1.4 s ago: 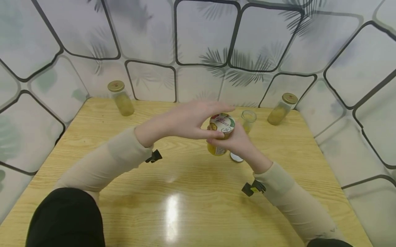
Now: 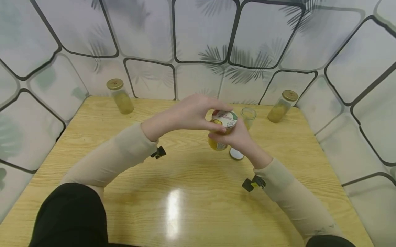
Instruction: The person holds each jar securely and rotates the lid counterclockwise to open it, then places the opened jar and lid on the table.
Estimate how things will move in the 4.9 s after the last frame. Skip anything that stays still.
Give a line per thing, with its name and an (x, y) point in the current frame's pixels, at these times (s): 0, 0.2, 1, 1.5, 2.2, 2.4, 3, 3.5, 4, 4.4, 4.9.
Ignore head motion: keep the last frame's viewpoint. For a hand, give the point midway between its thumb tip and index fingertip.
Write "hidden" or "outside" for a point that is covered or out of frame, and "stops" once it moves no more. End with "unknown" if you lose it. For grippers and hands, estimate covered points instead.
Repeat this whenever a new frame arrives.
glass jar of yellow fruit: (220, 134) (221, 133) (225, 134) (225, 132) (225, 130) (226, 129) (228, 128) stops
white printed jar lid: (225, 118) (226, 117) (230, 118) (231, 116) (232, 106) (228, 102) (208, 114) (203, 129) (206, 147) (206, 153) (205, 154)
left hand: (229, 121) (231, 120) (228, 119) (230, 119) (225, 106) (223, 98) (209, 106) (206, 123) (209, 140) (208, 146) (207, 145)

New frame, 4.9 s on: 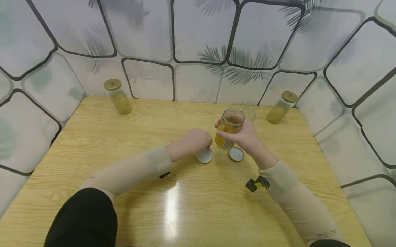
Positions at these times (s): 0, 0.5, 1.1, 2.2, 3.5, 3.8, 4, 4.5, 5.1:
glass jar of yellow fruit: (229, 129) (228, 130) (229, 129) (226, 117) (214, 115) (210, 121) stops
right hand: (217, 128) (217, 128) (217, 128) (215, 115) (207, 111) (204, 116) (203, 117) (202, 119) (201, 119)

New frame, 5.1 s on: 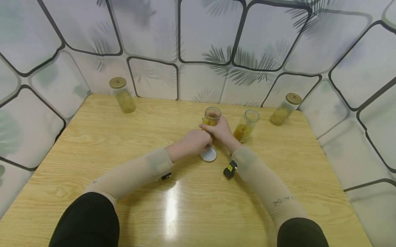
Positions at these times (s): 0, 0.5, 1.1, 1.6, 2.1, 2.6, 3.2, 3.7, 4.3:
right hand: (204, 119) (204, 119) (204, 120) (204, 120) (204, 120) (204, 120) (205, 119) (207, 116) (210, 113)

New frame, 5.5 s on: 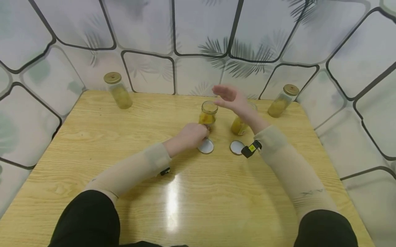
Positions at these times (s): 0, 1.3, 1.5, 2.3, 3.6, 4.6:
right hand: (215, 94) (290, 66) (296, 71) (288, 95) (279, 107) (277, 107)

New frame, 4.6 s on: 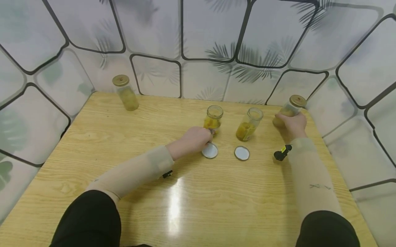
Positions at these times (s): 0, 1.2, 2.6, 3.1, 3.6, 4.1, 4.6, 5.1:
glass jar of pale fruit: (287, 113) (287, 112) (297, 82) (288, 75) (273, 78) (258, 87) (246, 98) (236, 112)
gold metal jar lid: (298, 101) (298, 101) (313, 63) (303, 54) (287, 56) (270, 65) (256, 76) (242, 92)
right hand: (284, 112) (283, 112) (288, 81) (276, 75) (260, 80) (246, 90) (234, 101) (225, 116)

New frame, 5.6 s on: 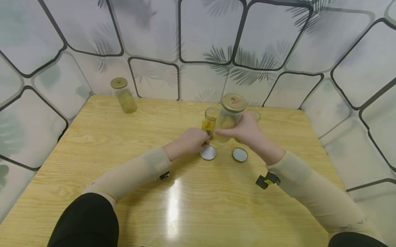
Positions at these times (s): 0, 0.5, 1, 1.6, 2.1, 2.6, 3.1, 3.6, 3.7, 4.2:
glass jar of pale fruit: (228, 120) (224, 124) (222, 126) (222, 129) stops
gold metal jar lid: (234, 102) (229, 107) (227, 109) (227, 111) (225, 114) (226, 113) (228, 115) (227, 115) (227, 114) (226, 105)
left hand: (203, 147) (201, 141) (205, 102) (231, 112) (230, 118) (231, 116) (227, 117) (225, 120) (224, 119) (221, 105)
right hand: (219, 124) (215, 127) (213, 128) (212, 128) (212, 129) (212, 129) (213, 127) (212, 128) (213, 129) (212, 133)

